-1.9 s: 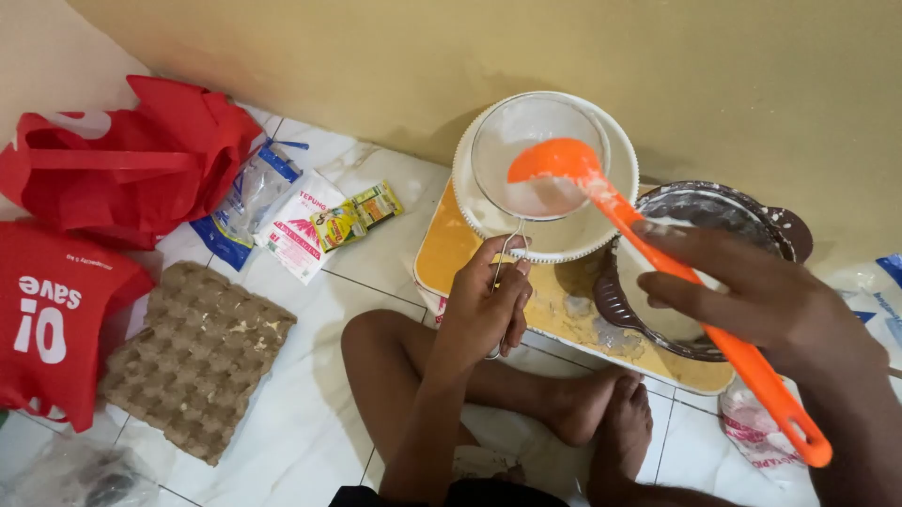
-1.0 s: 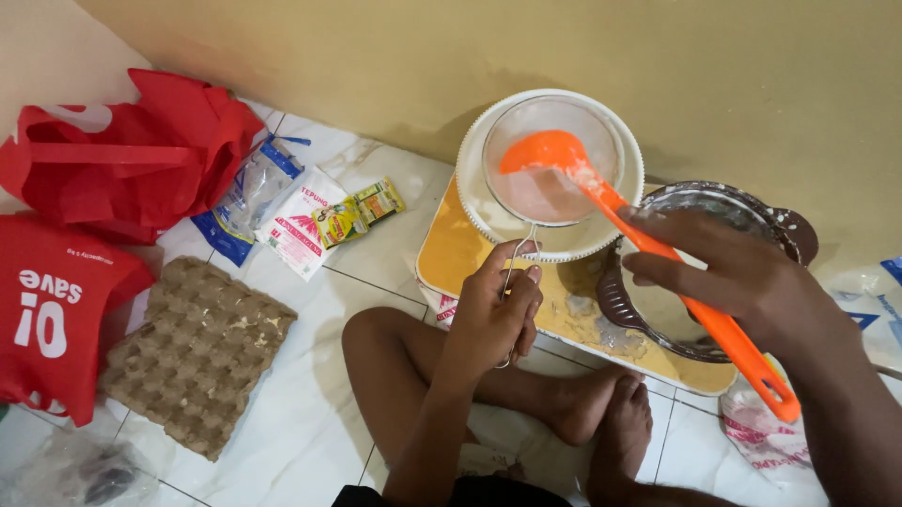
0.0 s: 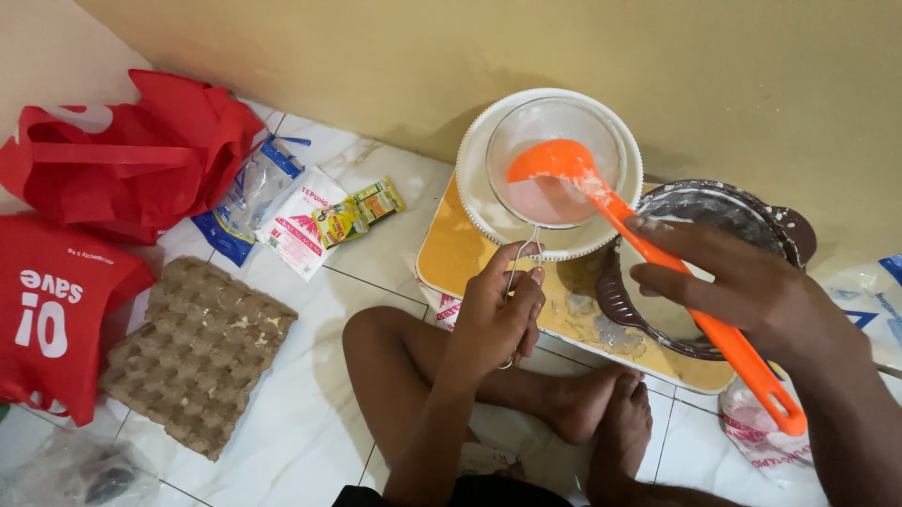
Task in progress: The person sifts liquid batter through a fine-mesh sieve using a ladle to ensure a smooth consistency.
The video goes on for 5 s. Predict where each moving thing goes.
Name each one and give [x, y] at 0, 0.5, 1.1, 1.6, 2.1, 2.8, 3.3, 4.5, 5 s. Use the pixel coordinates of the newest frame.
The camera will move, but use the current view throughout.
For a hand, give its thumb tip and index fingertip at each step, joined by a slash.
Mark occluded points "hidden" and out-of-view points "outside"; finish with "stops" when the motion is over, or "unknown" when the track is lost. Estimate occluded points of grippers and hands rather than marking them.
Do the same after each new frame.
orange plastic ladle: [644, 245] [651, 224] [640, 248] [645, 246] [651, 222] [846, 270] [794, 262] [801, 219] [683, 158]
fine-mesh metal sieve: [552, 172] [560, 181] [537, 165] [546, 175] [560, 182] [536, 170] [539, 170] [532, 179] [554, 191]
left hand: [538, 278]/[543, 252] [543, 288]/[549, 264] [527, 272]/[530, 244] [535, 280]/[539, 254] [543, 288]/[548, 262] [524, 271]/[527, 246] [529, 268]/[527, 249] [522, 278]/[525, 257] [535, 294]/[541, 272]
right hand: [668, 307]/[645, 279] [673, 289]/[651, 261] [665, 314]/[644, 281] [675, 309]/[645, 276] [675, 289]/[649, 256] [891, 279]/[882, 277] [807, 266]/[797, 267] outside [735, 144]/[720, 149]

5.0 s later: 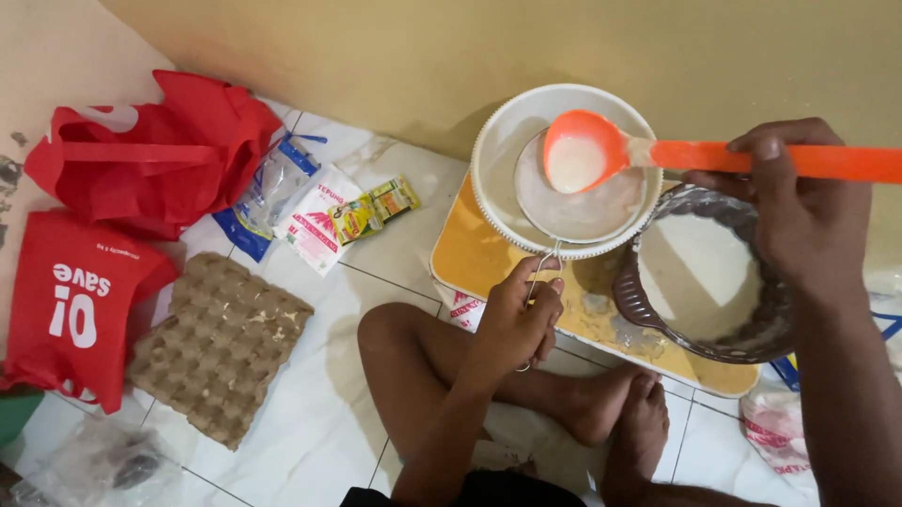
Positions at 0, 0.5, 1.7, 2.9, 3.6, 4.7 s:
orange plastic ladle: [712, 156] [727, 132] [642, 251] [658, 291] [663, 299] [655, 279]
fine-mesh metal sieve: [576, 189] [572, 191] [568, 186] [556, 174] [560, 181] [581, 193]
left hand: [556, 292]/[561, 270] [554, 287]/[560, 268] [550, 284]/[556, 264] [541, 279]/[546, 259] [544, 285]/[548, 265] [558, 296]/[562, 281]
right hand: [768, 142]/[752, 148] [816, 173]/[809, 155] [673, 315]/[637, 281] [687, 350]/[665, 321] [683, 358]/[671, 330] [679, 348]/[654, 310]

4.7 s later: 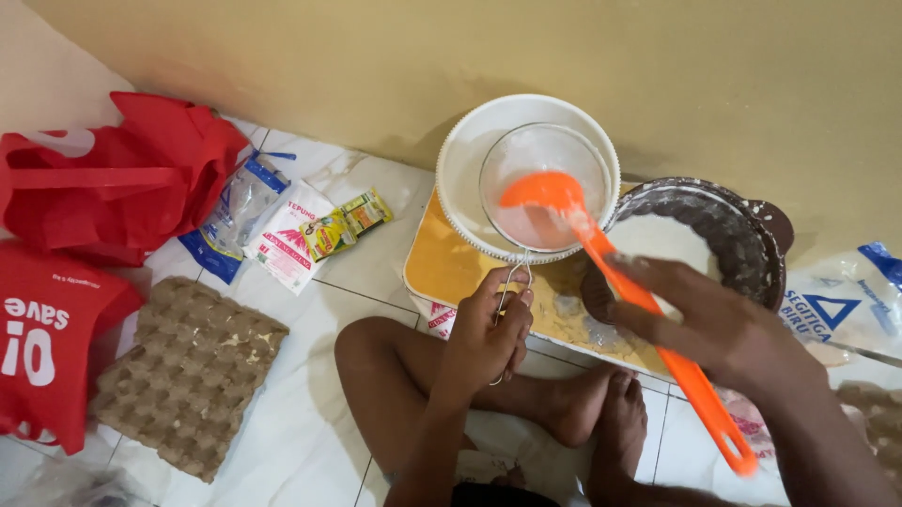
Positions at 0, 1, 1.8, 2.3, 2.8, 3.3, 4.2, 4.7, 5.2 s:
orange plastic ladle: [617, 276] [613, 240] [604, 238] [620, 219] [690, 196] [807, 238] [774, 271] [766, 243] [780, 186]
fine-mesh metal sieve: [543, 196] [544, 196] [538, 192] [530, 188] [518, 180] [520, 180] [523, 185] [516, 186] [520, 198]
left hand: [528, 299]/[531, 283] [530, 301]/[533, 283] [525, 297]/[528, 281] [523, 296]/[523, 279] [512, 282]/[513, 264] [515, 278]/[514, 262] [517, 279]/[515, 266] [513, 280]/[511, 266] [517, 294]/[518, 272]
right hand: [645, 342]/[619, 306] [635, 300]/[613, 273] [631, 312]/[604, 280] [680, 272]/[634, 249] [692, 194]/[680, 218] [810, 230]/[804, 241] [776, 284]/[767, 271] [793, 225]/[764, 237] [870, 160]/[861, 169]

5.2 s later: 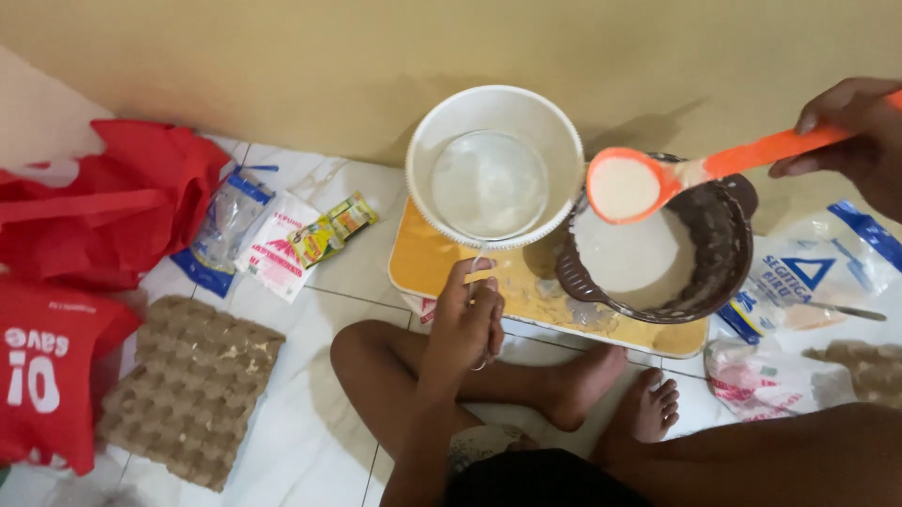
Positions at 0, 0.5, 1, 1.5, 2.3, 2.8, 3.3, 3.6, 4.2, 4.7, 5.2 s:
orange plastic ladle: [740, 158] [642, 120] [625, 114] [618, 137] [615, 148] [619, 148] [615, 154] [618, 152] [620, 145] [601, 170] [621, 147]
right hand: [821, 125]/[813, 133] [687, 100]/[673, 110] [670, 95]/[655, 106] [648, 124]/[635, 134] [636, 131]/[620, 139] [637, 129]/[622, 139] [637, 135]/[622, 145] [642, 130]/[629, 139] [636, 132]/[630, 143] [614, 174]/[607, 166] [638, 130]/[627, 145]

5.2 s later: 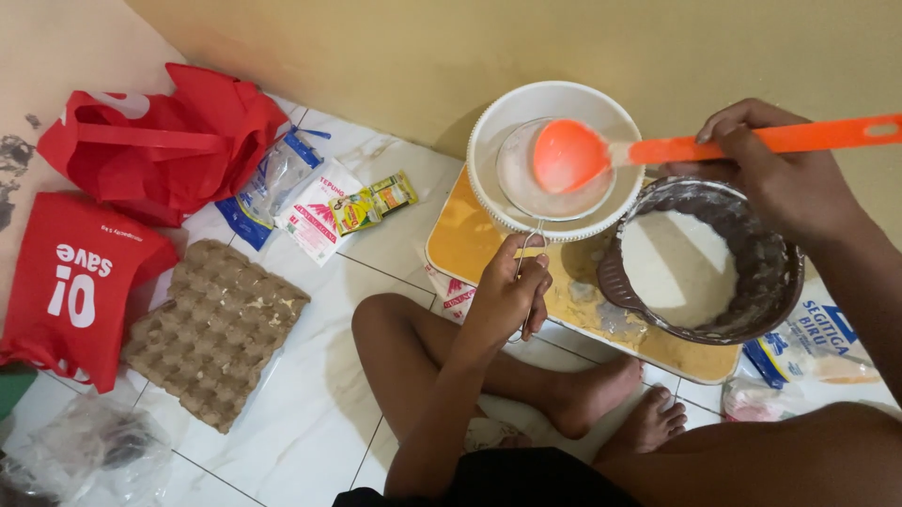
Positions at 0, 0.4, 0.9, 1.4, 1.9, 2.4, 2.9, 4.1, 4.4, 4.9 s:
orange plastic ladle: [702, 148] [697, 141] [693, 149] [682, 149] [675, 155] [670, 168] [660, 159] [660, 191] [661, 193] [680, 172]
right hand: [723, 133]/[709, 146] [726, 134]/[712, 144] [708, 162]/[709, 156] [695, 180]/[691, 171] [689, 192]/[684, 174] [684, 201]/[674, 184] [682, 217]/[665, 199] [708, 242]/[666, 222] [704, 241]/[657, 219] [708, 238]/[677, 216]

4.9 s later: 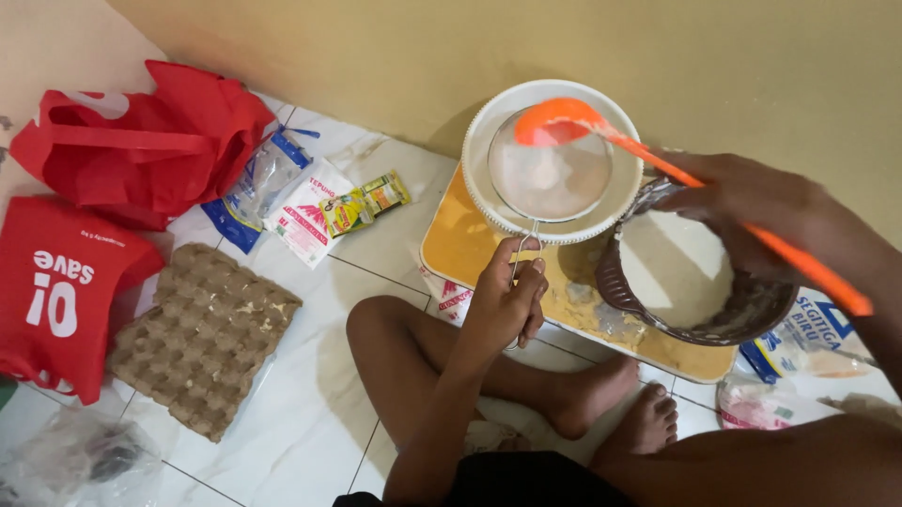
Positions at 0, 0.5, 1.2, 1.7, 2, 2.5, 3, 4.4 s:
orange plastic ladle: [676, 173] [666, 248] [663, 190] [656, 218] [675, 220] [664, 215] [654, 211] [660, 236]
fine-mesh metal sieve: [548, 170] [549, 173] [564, 181] [554, 169] [539, 164] [561, 175] [563, 178] [553, 167]
right hand: [704, 240]/[674, 218] [717, 298]/[658, 265] [714, 246]/[658, 213] [706, 270]/[650, 241] [720, 282]/[673, 246] [710, 271]/[661, 237] [715, 266]/[653, 235] [710, 283]/[656, 247]

